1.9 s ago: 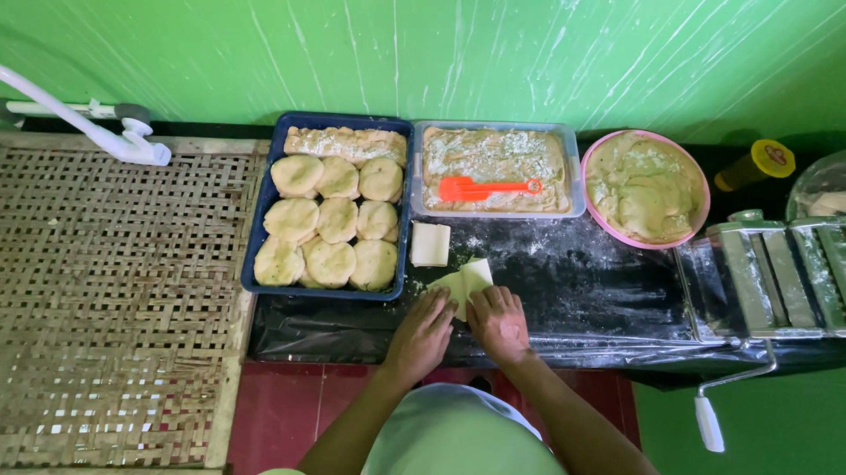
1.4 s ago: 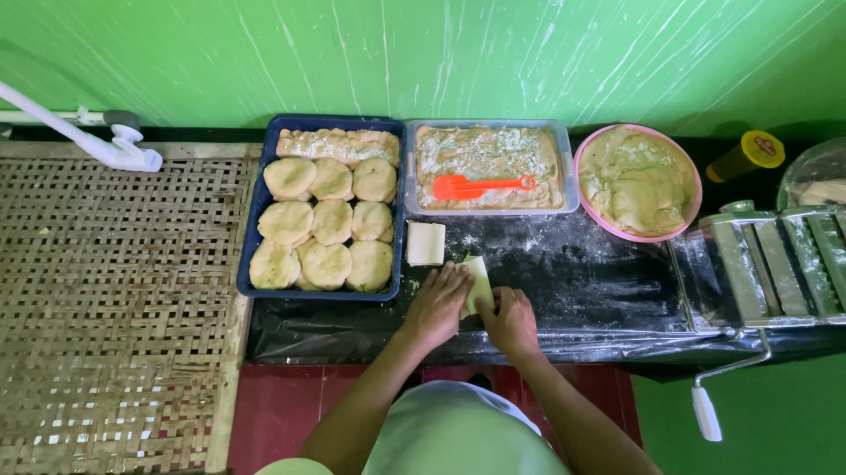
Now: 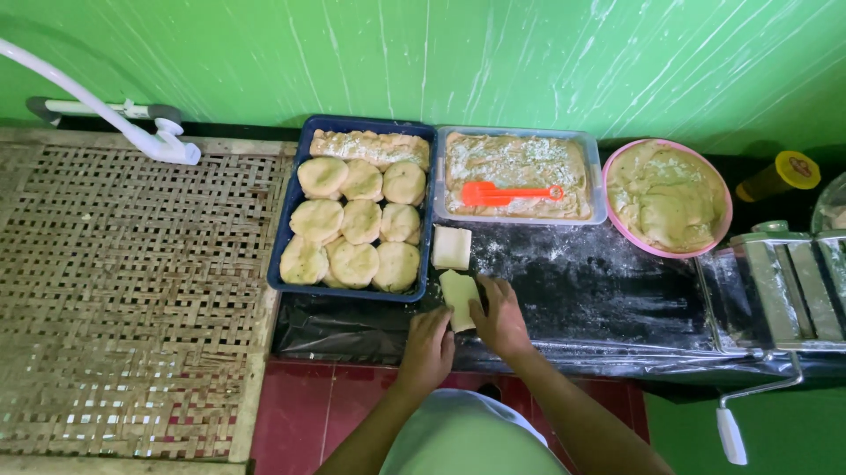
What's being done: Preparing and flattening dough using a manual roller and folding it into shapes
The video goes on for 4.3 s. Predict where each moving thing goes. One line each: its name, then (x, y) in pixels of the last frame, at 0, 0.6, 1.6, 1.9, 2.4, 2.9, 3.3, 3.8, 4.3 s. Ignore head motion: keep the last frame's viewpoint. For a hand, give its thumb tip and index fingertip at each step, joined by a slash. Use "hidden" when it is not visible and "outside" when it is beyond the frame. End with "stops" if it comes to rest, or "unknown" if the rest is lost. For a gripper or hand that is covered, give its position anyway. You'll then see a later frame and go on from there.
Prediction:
folded dough sheet: (459, 300) (473, 291) (474, 239) stops
pale dough piece: (322, 175) (322, 175) (322, 175) (322, 175) (322, 175) (323, 177) (311, 172) (447, 244) (658, 313)
left hand: (450, 338)/(453, 308) (448, 336)/(453, 313) (400, 322)/(412, 309) (329, 273)/(333, 263) (307, 258)/(302, 244) (301, 251)/(294, 234) (307, 248)/(298, 232) (431, 235)/(432, 224) (653, 313)/(649, 293)
right hand: (473, 302)/(481, 277) (480, 293)/(486, 279) (453, 268)/(448, 258) (383, 242)/(380, 231) (340, 178)/(342, 163) (328, 183)/(343, 169) (320, 175)/(328, 160) (451, 248)/(462, 228) (661, 328)/(684, 311)

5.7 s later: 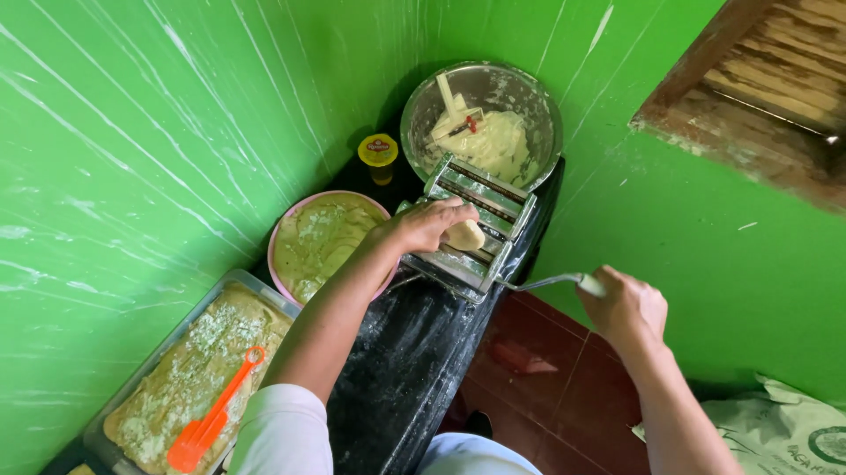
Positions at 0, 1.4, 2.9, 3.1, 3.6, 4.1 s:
pale dough piece: (463, 234) (441, 229) (453, 253) (454, 254) (464, 234) (462, 224)
roller crank with white grip: (596, 286) (594, 259) (603, 264) (603, 264) (603, 264) (595, 260)
left hand: (429, 223)/(467, 221) (433, 216)/(446, 221) (472, 287)/(437, 222) (467, 285)/(440, 231) (460, 262)/(460, 205) (447, 244)/(457, 207)
right hand: (582, 283)/(596, 286) (580, 263)/(591, 261) (468, 274)/(468, 265) (467, 278)/(468, 268) (471, 261)/(473, 252) (582, 268)/(596, 247)

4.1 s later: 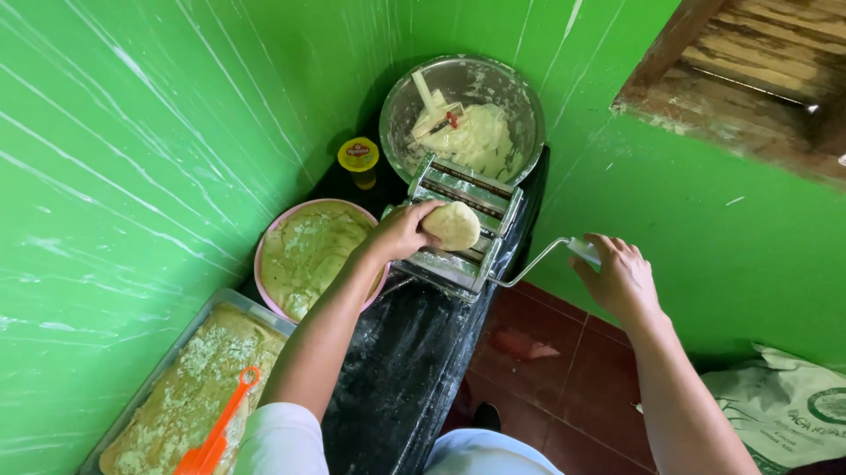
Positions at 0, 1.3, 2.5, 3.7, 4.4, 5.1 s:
pale dough piece: (452, 226) (450, 234) (448, 238) (459, 226) (448, 261) (448, 258)
roller crank with white grip: (587, 253) (569, 257) (518, 366) (554, 321) stops
left hand: (438, 246)/(446, 208) (445, 252)/(442, 219) (438, 254)/(432, 233) (465, 231)/(446, 230) (450, 265)/(440, 256) (451, 282)/(444, 228)
right hand: (575, 262)/(588, 240) (564, 253)/(570, 262) (505, 373)/(515, 372) (460, 272)/(467, 250) (472, 282)/(476, 266) (463, 276)/(465, 267)

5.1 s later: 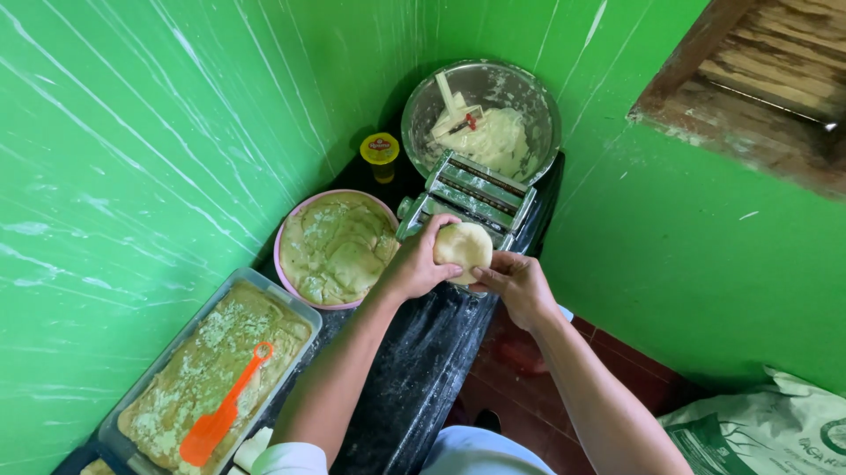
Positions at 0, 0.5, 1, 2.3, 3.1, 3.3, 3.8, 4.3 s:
pale dough piece: (463, 251) (464, 230) (465, 216) (463, 235) stops
roller crank with white grip: (564, 314) (564, 314) hidden (546, 308) (553, 371) (595, 303) (555, 289) (565, 354)
left hand: (464, 274)/(460, 221) (461, 255)/(453, 212) (462, 247)/(459, 195) (456, 251)/(472, 221) (452, 246)/(464, 222) (456, 245)/(461, 228) (465, 239)/(463, 220) (462, 236)/(459, 219)
right hand: (476, 269)/(478, 260) (457, 267)/(473, 239) (456, 245)/(469, 232) (533, 328)/(540, 299) (547, 376)/(550, 365) (581, 299)/(596, 295) (545, 296)/(553, 294) (557, 344)/(556, 341)

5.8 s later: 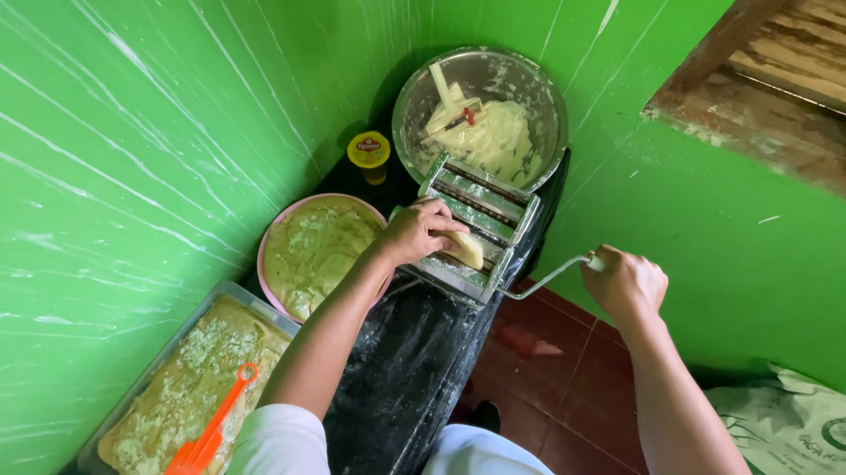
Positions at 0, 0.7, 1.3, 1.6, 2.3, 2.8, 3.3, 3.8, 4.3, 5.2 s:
pale dough piece: (463, 248) (464, 250) (466, 254) (464, 252) (469, 256) (467, 258) (466, 257) (464, 260) (464, 252) (452, 293)
roller crank with white grip: (599, 264) (533, 385) (596, 264) (551, 296) (591, 324) (556, 295) (553, 385) (585, 263) (530, 357) (574, 273)
left hand: (459, 251)/(464, 231) (458, 255)/(463, 235) (459, 258)/(467, 239) (458, 258)/(467, 234) (461, 252)/(463, 244) (458, 253)/(465, 248) (446, 248)/(468, 248) (457, 251)/(455, 255) (398, 239)/(401, 236) (447, 291)/(451, 283)
right hand: (587, 263)/(597, 266) (519, 391)/(526, 389) (588, 265)/(594, 266) (542, 302)/(547, 301) (582, 311)/(591, 310) (545, 301)/(551, 298) (532, 389)/(545, 384) (575, 267)/(580, 264) (518, 366)/(525, 366) (562, 283)/(570, 280)

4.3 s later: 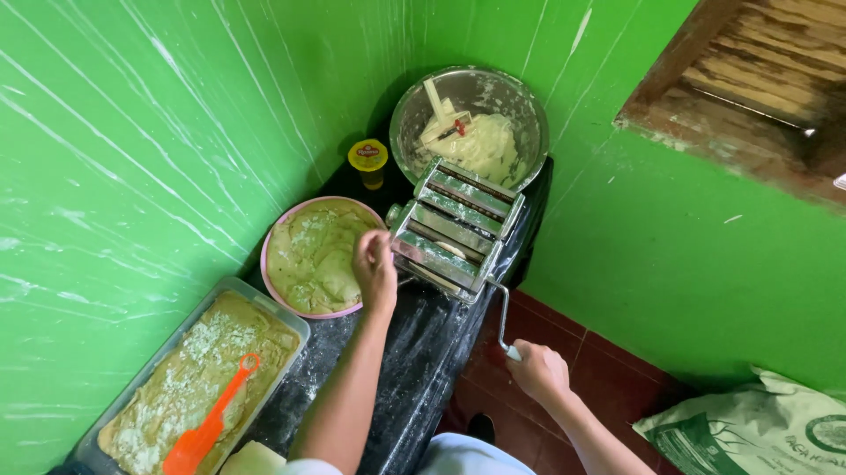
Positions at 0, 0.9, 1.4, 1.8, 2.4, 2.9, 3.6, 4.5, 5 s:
pale dough piece: (451, 249) (440, 288) (433, 311) (402, 383) (377, 410) (375, 414) (348, 461) (343, 463) (351, 448)
roller crank with white grip: (517, 354) (558, 272) (561, 323) stops
left hand: (388, 238)/(392, 235) (435, 287)/(439, 280) (418, 335)/(417, 343) (358, 449)/(355, 454) outside outside outside outside outside/(348, 461)
right hand: (506, 362)/(513, 363) (546, 281)/(554, 280) (525, 339)/(524, 322) (469, 364)/(466, 355) (444, 319)/(449, 311) (437, 313)/(439, 299) (371, 412)/(368, 400) (378, 413)/(382, 390) (370, 410)/(376, 396)

